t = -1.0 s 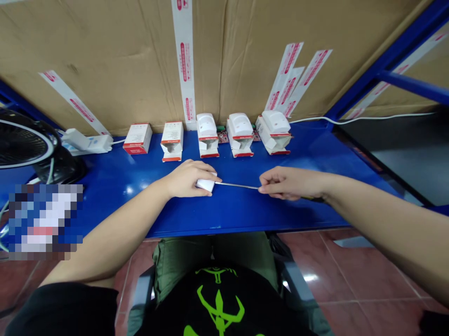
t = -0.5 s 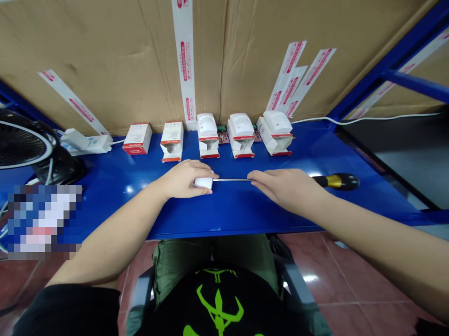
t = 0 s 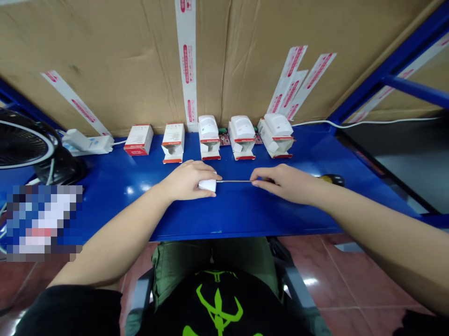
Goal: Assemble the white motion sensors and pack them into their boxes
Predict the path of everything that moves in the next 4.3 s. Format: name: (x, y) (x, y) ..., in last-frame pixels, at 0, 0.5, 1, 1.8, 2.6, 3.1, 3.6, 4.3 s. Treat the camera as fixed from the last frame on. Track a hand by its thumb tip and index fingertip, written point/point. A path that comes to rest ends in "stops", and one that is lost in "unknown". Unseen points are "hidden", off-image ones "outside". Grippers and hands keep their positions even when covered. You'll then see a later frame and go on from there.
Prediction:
red and white cardboard box: (173, 142) (173, 142) (170, 143) (185, 135) (177, 126) (183, 125) (189, 129) (175, 141)
left hand: (215, 196)/(221, 180) (183, 152)/(189, 147) (163, 151)/(165, 141) (177, 136)/(177, 127) (187, 146)/(188, 137) (190, 147)/(193, 139) (195, 155)/(202, 146) (170, 150)/(170, 146)
right hand: (251, 182)/(252, 188) (261, 175)/(257, 181) (212, 160)/(204, 160) (209, 131)/(202, 130) (195, 153)/(189, 145) (195, 156)/(187, 147) (196, 162)/(189, 154) (230, 153)/(247, 145)

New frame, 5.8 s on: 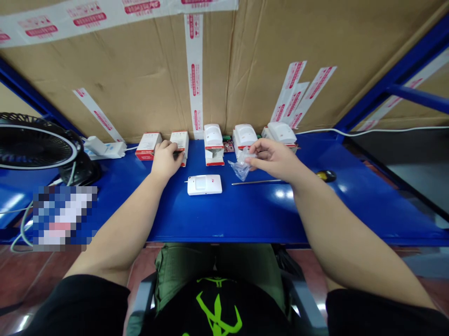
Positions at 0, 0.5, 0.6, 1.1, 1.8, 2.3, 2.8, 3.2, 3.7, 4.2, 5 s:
clear plastic bag: (241, 165) (240, 165) (240, 164) (212, 163) (218, 157) (225, 154) (207, 156) (208, 166) (208, 161) (214, 163) (218, 161)
left hand: (181, 153)/(178, 155) (182, 153)/(179, 154) (181, 150)/(179, 150) (216, 173)/(211, 159) (212, 164)/(193, 165) (204, 157)/(190, 153) (207, 170)/(207, 166) (215, 178)/(208, 162) (195, 168)/(208, 149) (200, 163)/(212, 156) (196, 162)/(211, 148)
right hand: (239, 163)/(252, 155) (239, 158)/(249, 155) (241, 152)/(250, 153) (216, 168)/(225, 159) (226, 154)/(239, 156) (250, 139)/(260, 137) (215, 178)/(205, 169) (221, 170)/(222, 174) (224, 173)/(220, 174) (214, 169)/(221, 156) (229, 151)/(240, 147)

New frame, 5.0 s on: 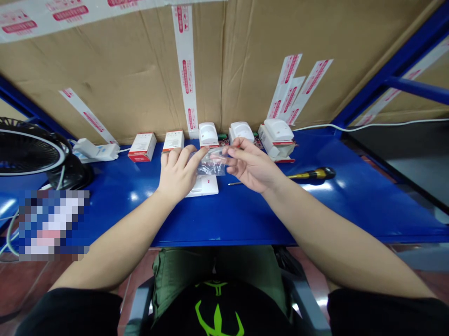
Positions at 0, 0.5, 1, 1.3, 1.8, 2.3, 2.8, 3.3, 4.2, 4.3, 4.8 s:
white motion sensor: (203, 187) (203, 187) (203, 187) (203, 187) (202, 187) (201, 186) (200, 186) (221, 160) (216, 155) (216, 157) (206, 174)
clear plastic bag: (213, 161) (207, 165) (208, 173) (209, 172) (207, 185) (198, 173) (190, 162) (187, 157) (194, 184) (195, 189) (192, 195)
left hand: (190, 164)/(205, 148) (200, 170)/(204, 149) (204, 178)/(207, 154) (206, 182)/(214, 162) (213, 191)/(217, 162) (206, 185)/(219, 162) (192, 169)/(193, 154) (188, 167)/(186, 151) (214, 174)/(210, 164) (215, 173)/(211, 168) (204, 155)/(215, 168)
right hand: (222, 151)/(234, 147) (217, 181)/(213, 175) (213, 191)/(199, 176) (210, 201)/(192, 186) (206, 211)/(192, 197) (203, 206)/(189, 193) (201, 195)/(195, 175) (217, 182)/(214, 137) (217, 152)/(229, 147) (215, 154)/(233, 149) (210, 172)/(219, 162)

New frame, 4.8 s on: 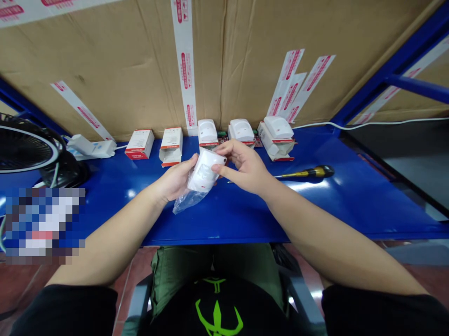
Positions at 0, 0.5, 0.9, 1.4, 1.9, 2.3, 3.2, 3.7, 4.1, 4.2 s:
white motion sensor: (206, 172) (204, 174) (203, 179) (206, 185) (215, 178) (214, 164) (215, 166) (209, 157) (210, 164) (209, 165)
clear plastic bag: (191, 193) (191, 191) (196, 191) (203, 188) (212, 181) (212, 163) (213, 165) (207, 156) (209, 164) (209, 165)
left hand: (203, 152)/(214, 165) (200, 151)/(216, 161) (214, 172)/(212, 147) (211, 185)/(207, 159) (211, 178)/(210, 165) (212, 175)/(208, 160) (205, 163)/(198, 158) (202, 159)/(197, 152) (207, 179)/(202, 160) (207, 181)/(204, 161)
right hand: (209, 169)/(218, 160) (208, 170)/(218, 164) (208, 176)/(215, 166) (212, 159)/(225, 161) (211, 174)/(217, 160) (210, 165)/(218, 152) (206, 179)/(206, 165) (214, 172)/(212, 162) (216, 157)/(220, 158) (216, 156)/(223, 159)

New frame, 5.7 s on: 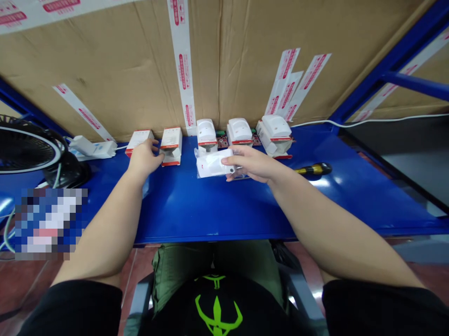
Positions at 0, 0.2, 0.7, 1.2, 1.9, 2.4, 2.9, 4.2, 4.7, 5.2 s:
white motion sensor: (216, 163) (216, 163) (219, 170) (216, 165) (216, 147) (213, 151) (213, 150) hidden hidden hidden
red and white cardboard box: (171, 146) (172, 146) (180, 119) (187, 118) (173, 132) (189, 137) (192, 146) (206, 141) (202, 137) (201, 136)
clear plastic bag: (214, 163) (214, 163) (218, 171) (215, 165) (217, 149) (216, 155) (215, 151) hidden hidden hidden
left hand: (163, 157)/(158, 147) (164, 156)/(160, 153) (190, 150)/(176, 157) (193, 153)/(178, 160) (192, 157)/(185, 164) (202, 159)/(189, 165) (208, 166)/(194, 172) (199, 165)/(199, 150) (206, 179)/(200, 170) (195, 168)/(190, 173)
right hand: (214, 165)/(220, 161) (217, 160)/(221, 155) (233, 160)/(201, 149) (231, 160)/(198, 150) (217, 143)/(225, 139) (214, 156)/(220, 144) (210, 162)/(204, 159) (210, 179)/(217, 158) (209, 165)/(215, 147) (209, 169)/(210, 160)

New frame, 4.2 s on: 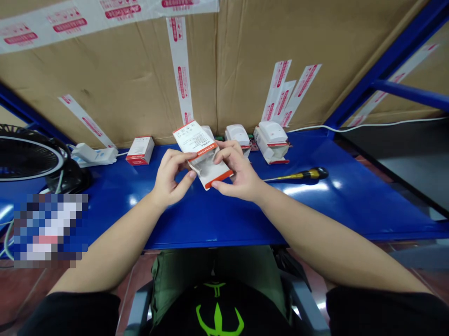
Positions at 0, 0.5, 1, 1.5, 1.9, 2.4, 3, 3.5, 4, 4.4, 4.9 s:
red and white cardboard box: (201, 151) (199, 147) (198, 145) (171, 152) (172, 148) stops
white motion sensor front cover: (200, 136) (200, 136) (200, 136) (200, 136) (200, 136) (199, 136) (191, 142) (190, 180) (200, 162) (205, 160) (194, 168)
white motion sensor back housing: hidden hidden hidden hidden hidden hidden (201, 149) (202, 188) (195, 175) (197, 171) (191, 174)
left hand: (197, 172)/(197, 157) (204, 185)/(199, 176) (194, 175)/(189, 179) (167, 158)/(161, 161) (165, 158)/(165, 158) (165, 159)/(173, 148) (174, 162)/(175, 146) (197, 194)/(204, 172) (188, 186)/(198, 164) (193, 183)/(193, 167) (193, 179)/(187, 172)
right hand: (208, 185)/(214, 165) (206, 171)/(213, 154) (207, 176)/(208, 166) (221, 162)/(220, 159) (221, 164)/(220, 163) (205, 146)/(204, 139) (203, 157)/(202, 143) (212, 193)/(204, 185) (218, 181)/(220, 160) (218, 178)/(220, 156) (209, 190)/(208, 166)

